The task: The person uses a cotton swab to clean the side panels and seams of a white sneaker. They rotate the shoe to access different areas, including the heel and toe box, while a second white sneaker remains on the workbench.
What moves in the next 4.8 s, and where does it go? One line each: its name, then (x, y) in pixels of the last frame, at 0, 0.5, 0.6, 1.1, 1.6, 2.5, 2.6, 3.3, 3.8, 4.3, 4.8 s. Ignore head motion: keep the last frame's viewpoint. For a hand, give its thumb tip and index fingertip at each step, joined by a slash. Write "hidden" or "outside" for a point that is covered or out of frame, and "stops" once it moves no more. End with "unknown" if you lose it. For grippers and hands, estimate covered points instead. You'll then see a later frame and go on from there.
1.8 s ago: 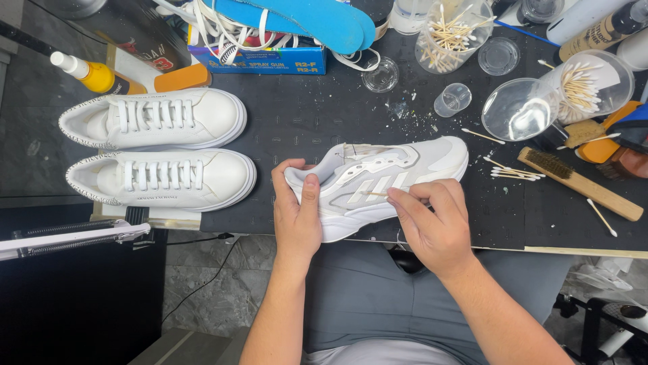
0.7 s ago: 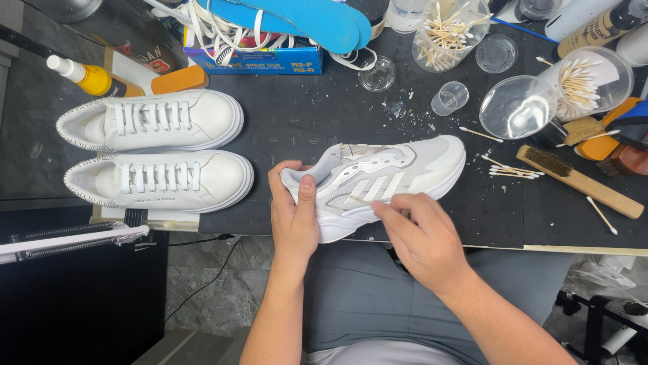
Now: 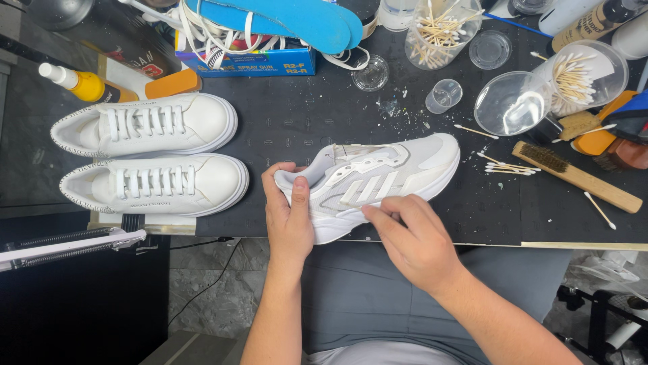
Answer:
wooden cotton swab: (358, 207) (372, 193) (371, 191) (362, 204) (375, 189) (374, 187) (371, 190) (357, 203) (365, 191) (361, 202) (450, 182)
right hand: (377, 219)/(368, 205) (385, 205)/(383, 193) (387, 207)/(382, 193) (382, 213)/(375, 200) (389, 204)/(384, 190) (388, 203)/(382, 189) (385, 207)/(378, 194) (378, 215)/(367, 203) (376, 205)/(369, 195) (379, 209)/(371, 201) (454, 188)/(452, 180)

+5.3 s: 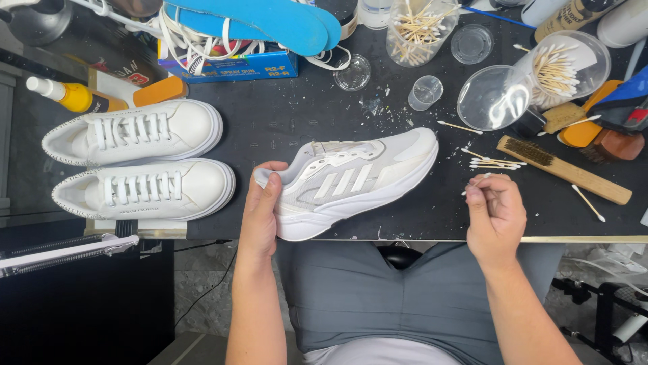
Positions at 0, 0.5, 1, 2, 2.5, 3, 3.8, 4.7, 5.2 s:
wooden cotton swab: (475, 186) (473, 182) (484, 100) (420, 189) (404, 208) (395, 205) (397, 205) (392, 205) (439, 93)
left hand: (273, 175)/(284, 166) (272, 182)/(282, 166) (273, 172)/(256, 149) (319, 124)/(325, 104) (321, 122)/(326, 104) (321, 123)/(327, 106) (323, 123)/(327, 106) stops
right hand: (472, 191)/(478, 186) (466, 193)/(479, 180) (475, 107)/(505, 74) (438, 191)/(443, 185) (411, 205)/(407, 200) (407, 204)/(401, 199) (408, 204)/(400, 196) (405, 206)/(400, 197) (441, 97)/(444, 95)

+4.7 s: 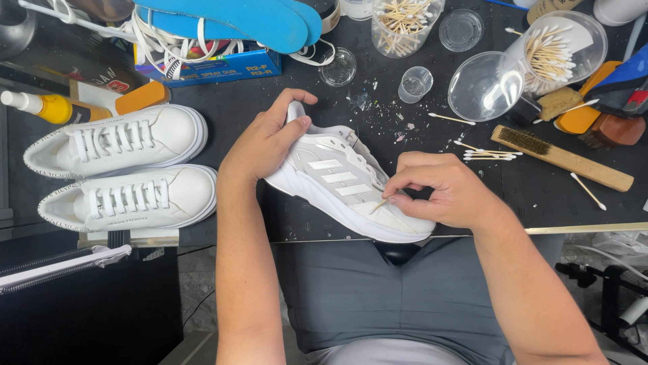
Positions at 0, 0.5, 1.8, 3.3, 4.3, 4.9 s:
wooden cotton swab: (384, 203) (429, 82) (378, 192) (384, 194) (388, 188) (390, 198)
right hand: (397, 203)/(391, 195) (431, 86)/(435, 84) (387, 187)/(379, 182) (394, 191)/(390, 185) (396, 185)/(393, 182) (394, 193)/(389, 191)

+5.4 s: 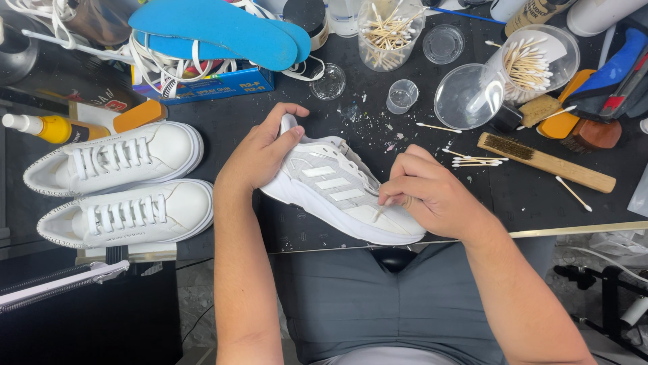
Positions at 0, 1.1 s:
wooden cotton swab: (383, 208) (392, 185)
right hand: (391, 200)/(382, 200) (403, 178)/(400, 172)

